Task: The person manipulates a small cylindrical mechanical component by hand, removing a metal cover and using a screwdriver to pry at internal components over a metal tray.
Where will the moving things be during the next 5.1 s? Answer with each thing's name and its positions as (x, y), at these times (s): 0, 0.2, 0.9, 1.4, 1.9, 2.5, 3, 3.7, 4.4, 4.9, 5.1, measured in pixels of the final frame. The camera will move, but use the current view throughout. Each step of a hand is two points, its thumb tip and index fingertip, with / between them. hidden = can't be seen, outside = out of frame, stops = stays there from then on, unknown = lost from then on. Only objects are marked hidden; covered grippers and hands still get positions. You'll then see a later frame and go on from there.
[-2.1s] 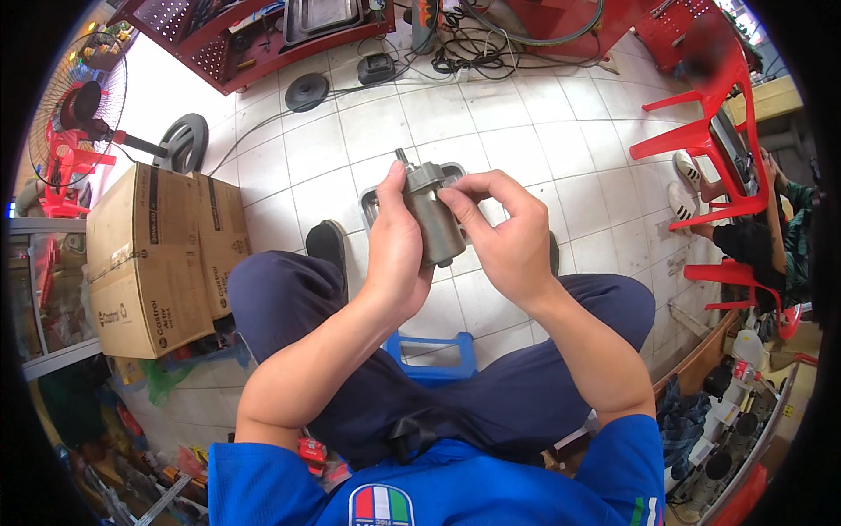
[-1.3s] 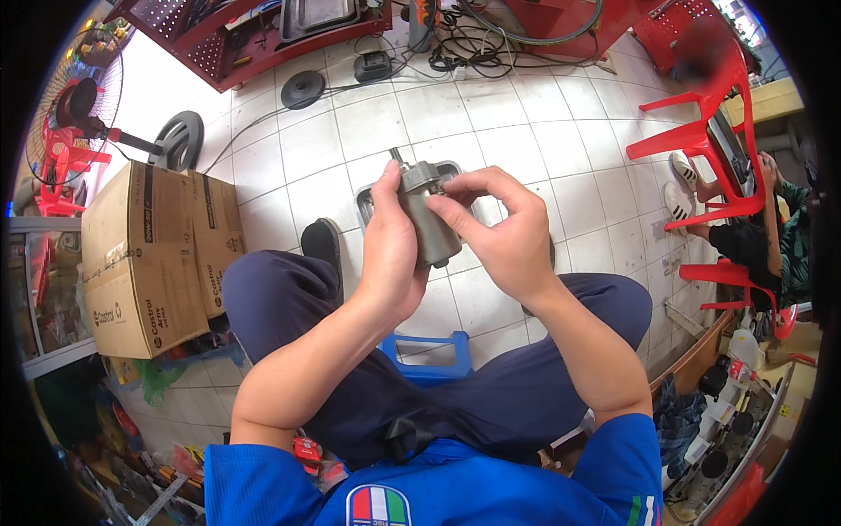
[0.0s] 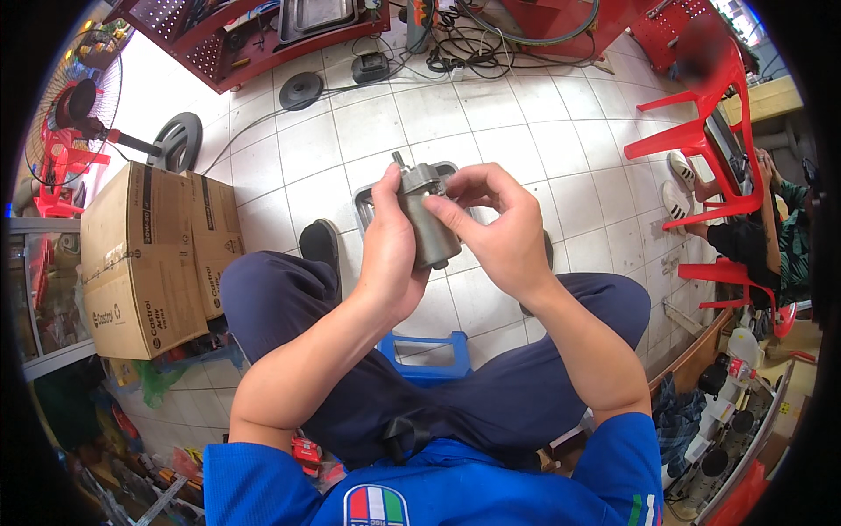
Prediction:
grey cylindrical starter motor: (428, 216) (428, 216) (428, 217) (427, 216) (428, 217) (422, 217) (350, 212) (287, 240) (288, 209) (284, 193) (294, 191)
red and black screwdriver: hidden hidden hidden hidden hidden hidden (397, 235) (403, 211) (393, 196) (312, 344) (351, 302)
left hand: (388, 166)/(441, 183) (387, 166)/(442, 182) (388, 167)/(440, 184) (388, 168)/(444, 182) (388, 168)/(443, 182) (383, 168)/(435, 184) (319, 155)/(361, 183) (264, 212)/(292, 214) (245, 162)/(287, 175) (225, 164)/(284, 170) (279, 145)/(306, 159)
right hand: (435, 200)/(448, 192) (437, 201)/(447, 193) (437, 201)/(450, 192) (435, 201)/(451, 192) (441, 198)/(451, 190) (448, 185)/(448, 191) (453, 208)/(454, 184) (427, 238)/(434, 223) (438, 197)/(448, 188) (480, 286)/(476, 256) (483, 291)/(483, 257)

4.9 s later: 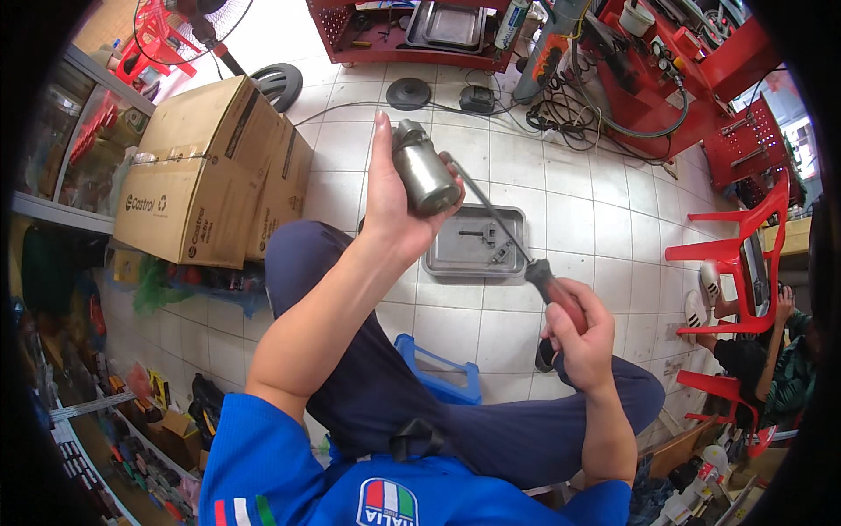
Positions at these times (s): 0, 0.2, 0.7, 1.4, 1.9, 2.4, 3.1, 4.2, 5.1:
grey cylindrical starter motor: (420, 168) (432, 170) (441, 162) (447, 164) (449, 164) (440, 162) (431, 159) (417, 155) (416, 156)
red and black screwdriver: (530, 262) (552, 247) (555, 240) (555, 241) (554, 240) (548, 231) (540, 229) (530, 212) (535, 208)
left hand: (382, 117)/(426, 150) (445, 127)/(446, 150) (478, 151)/(467, 152) (486, 152)/(470, 156) (488, 153)/(472, 156) (477, 150)/(464, 155) (469, 146)/(456, 150) (451, 136)/(438, 145) (447, 136)/(437, 145)

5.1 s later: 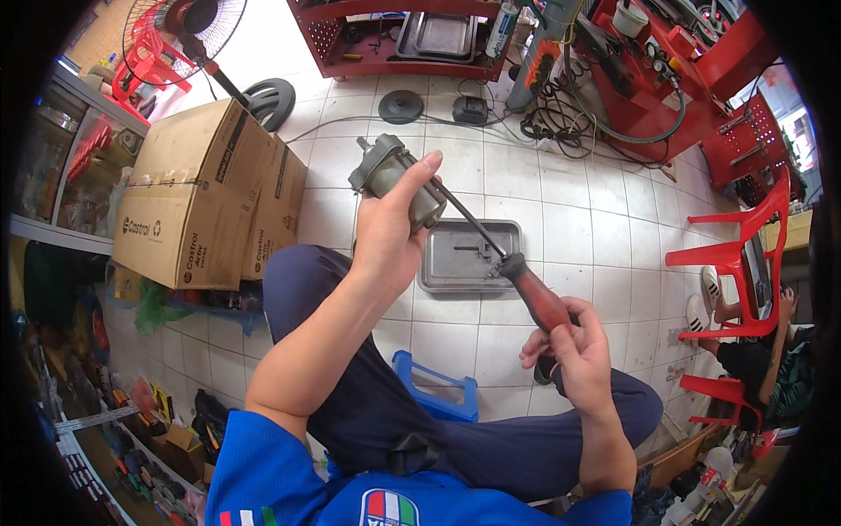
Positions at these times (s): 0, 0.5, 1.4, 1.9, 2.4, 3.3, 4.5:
right hand: (552, 328)/(544, 305) (543, 333)/(537, 312) (554, 316)/(540, 306) (548, 320)/(538, 304) (556, 314)/(538, 310) (555, 319)/(538, 305) (539, 335)/(530, 315)

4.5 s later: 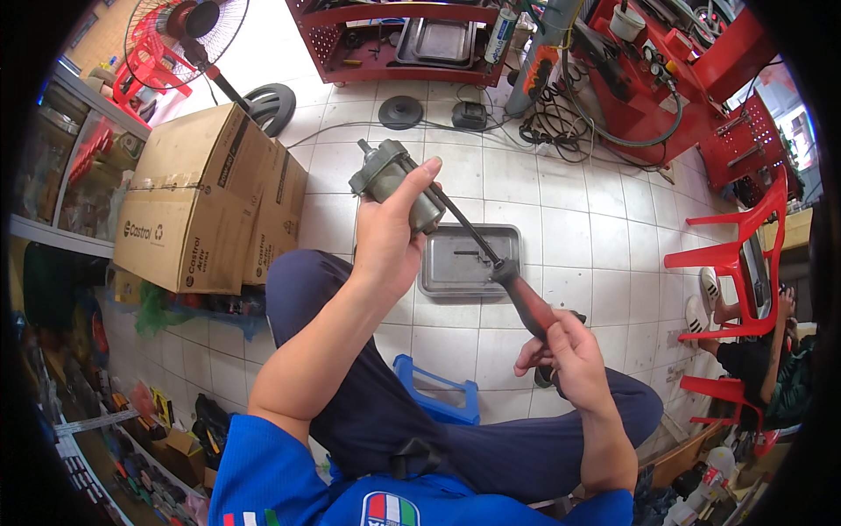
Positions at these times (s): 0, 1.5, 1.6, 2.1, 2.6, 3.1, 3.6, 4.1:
grey cylindrical starter motor: (398, 187) (398, 188) (399, 187) (400, 188) (400, 188) (402, 188) (402, 192) (381, 199)
red and black screwdriver: (499, 264) (497, 265) (493, 267) (495, 270) (494, 271) (494, 273) (490, 283) (492, 285)
left hand: (428, 167)/(419, 172) (430, 167)/(419, 172) (431, 167)/(420, 172) (434, 167)/(420, 173) (434, 167)/(420, 173) (434, 168)/(423, 172) (416, 152)/(419, 167) (334, 138)/(385, 166)
right hand: (539, 336)/(530, 317) (547, 327)/(533, 317) (547, 324)/(532, 318) (532, 336)/(526, 315) (528, 342)/(524, 318) (519, 348)/(518, 320) (522, 342)/(507, 325) (493, 296)/(496, 316)

